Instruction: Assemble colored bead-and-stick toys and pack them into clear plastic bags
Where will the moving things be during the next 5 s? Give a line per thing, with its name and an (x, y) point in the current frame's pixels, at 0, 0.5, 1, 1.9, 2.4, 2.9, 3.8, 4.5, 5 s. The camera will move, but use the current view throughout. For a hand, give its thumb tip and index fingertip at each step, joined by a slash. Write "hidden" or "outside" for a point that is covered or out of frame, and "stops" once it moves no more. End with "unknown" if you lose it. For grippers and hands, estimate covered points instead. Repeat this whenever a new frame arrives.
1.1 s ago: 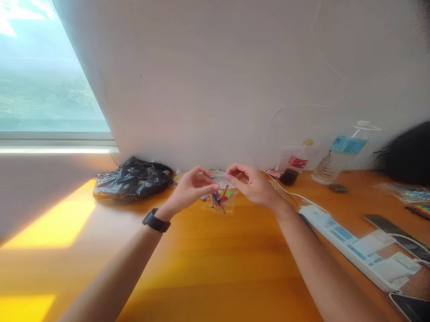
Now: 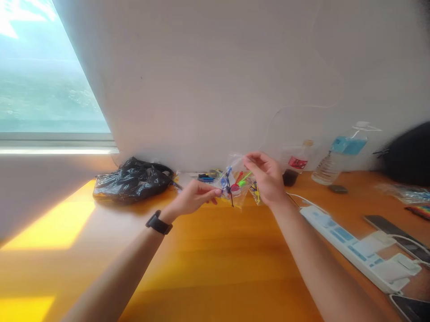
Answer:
clear plastic bag of colorful bead-and-stick toys: (234, 182) (228, 202) (218, 203) (213, 196) (213, 192) (218, 195) (220, 197) (223, 195) (220, 191)
left hand: (223, 192)/(224, 198) (217, 190)/(217, 177) (219, 194)/(218, 176) (209, 176)/(213, 171) (215, 178)/(213, 175) (212, 176)/(209, 173) (207, 174)/(211, 175) (205, 173)/(209, 173) (211, 175)/(209, 160)
right hand: (244, 158)/(245, 160) (223, 189)/(225, 190) (218, 190)/(220, 192) (231, 175)/(224, 179) (226, 176)/(224, 165) (227, 177)/(226, 168) (230, 173)/(228, 172) (234, 169)/(234, 171) (230, 169)/(227, 163)

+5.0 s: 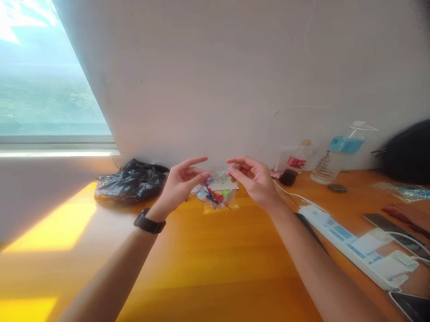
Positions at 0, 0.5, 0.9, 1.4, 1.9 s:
left hand: (210, 175)/(209, 160) (208, 173)/(210, 171) (211, 175)/(213, 173) (217, 180)/(218, 174) (211, 178)/(213, 176)
right hand: (229, 169)/(227, 163) (234, 168)/(227, 173) (232, 172)/(226, 176) (224, 176)/(220, 173) (228, 176)/(225, 180)

